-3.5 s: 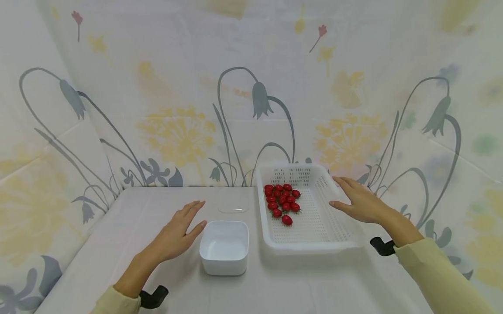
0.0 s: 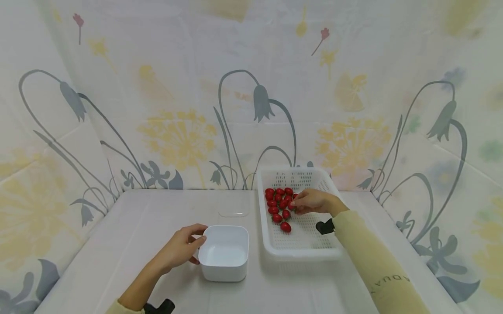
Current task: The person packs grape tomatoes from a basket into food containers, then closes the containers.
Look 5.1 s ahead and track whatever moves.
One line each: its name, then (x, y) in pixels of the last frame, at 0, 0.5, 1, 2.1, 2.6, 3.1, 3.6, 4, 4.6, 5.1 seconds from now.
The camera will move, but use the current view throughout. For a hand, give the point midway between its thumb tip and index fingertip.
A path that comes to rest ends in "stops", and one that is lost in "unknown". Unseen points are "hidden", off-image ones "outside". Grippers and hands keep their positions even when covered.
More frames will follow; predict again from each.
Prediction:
red grape tomato: (292, 206) (293, 202) (290, 199) (246, 222) (229, 235) (219, 239) (215, 246) (214, 250) stops
right hand: (293, 206) (295, 198) (291, 197) (248, 222) (231, 234) (221, 240) (218, 248) (217, 251) (219, 239) (243, 225)

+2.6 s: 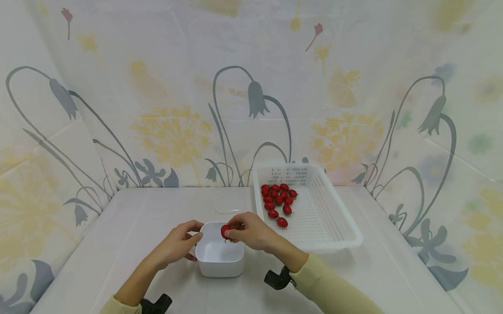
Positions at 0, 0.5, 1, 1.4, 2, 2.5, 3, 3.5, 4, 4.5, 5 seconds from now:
red grape tomato: (226, 231) (216, 236) (212, 243) (211, 247) stops
right hand: (228, 230) (217, 237) (215, 244) (215, 248) (216, 235) (240, 222) (269, 208) (288, 196) (297, 196) (291, 205) (288, 209)

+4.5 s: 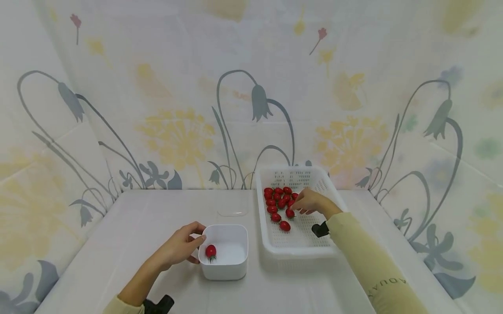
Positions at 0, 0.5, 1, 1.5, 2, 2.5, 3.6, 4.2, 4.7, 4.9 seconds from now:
red grape tomato: (290, 213) (290, 213) (286, 212) (282, 209) (280, 209) (277, 210) (251, 219) (234, 232) (224, 236) (221, 238)
right hand: (294, 208) (291, 212) (285, 213) (282, 207) (279, 209) (276, 210) (252, 219) (236, 231) (226, 237) (223, 240)

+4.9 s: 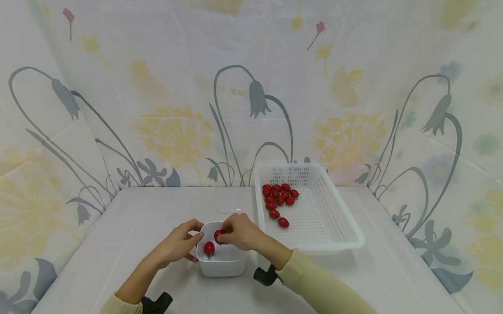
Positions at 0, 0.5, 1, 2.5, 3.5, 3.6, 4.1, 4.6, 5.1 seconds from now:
red grape tomato: (219, 235) (216, 242) stops
right hand: (221, 237) (219, 244) (216, 243) (270, 204) (288, 209) (288, 211) (283, 220) (280, 222) (275, 218)

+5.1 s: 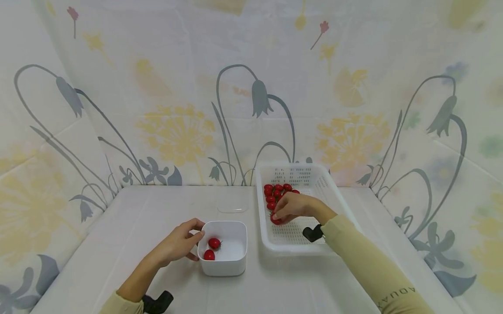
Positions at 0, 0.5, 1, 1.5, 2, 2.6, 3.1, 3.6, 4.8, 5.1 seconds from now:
red grape tomato: (277, 219) (274, 217) (272, 216) (260, 217) (242, 224) (225, 241) (221, 255) hidden hidden hidden
right hand: (276, 218) (274, 215) (272, 214) (260, 215) (243, 222) (225, 237) (215, 254) (215, 261) (245, 233) (256, 225)

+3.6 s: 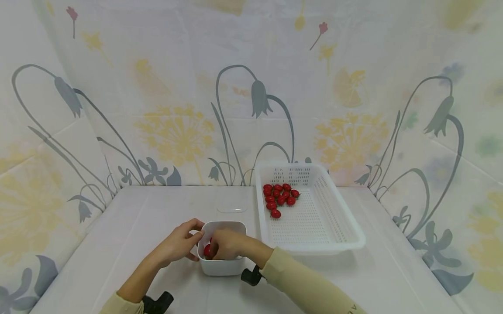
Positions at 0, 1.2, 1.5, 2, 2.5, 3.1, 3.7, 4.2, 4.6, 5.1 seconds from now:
right hand: (215, 261) (245, 232) (256, 225) (278, 208) (287, 206) (281, 215) (275, 219) (273, 222) (273, 220) (273, 216)

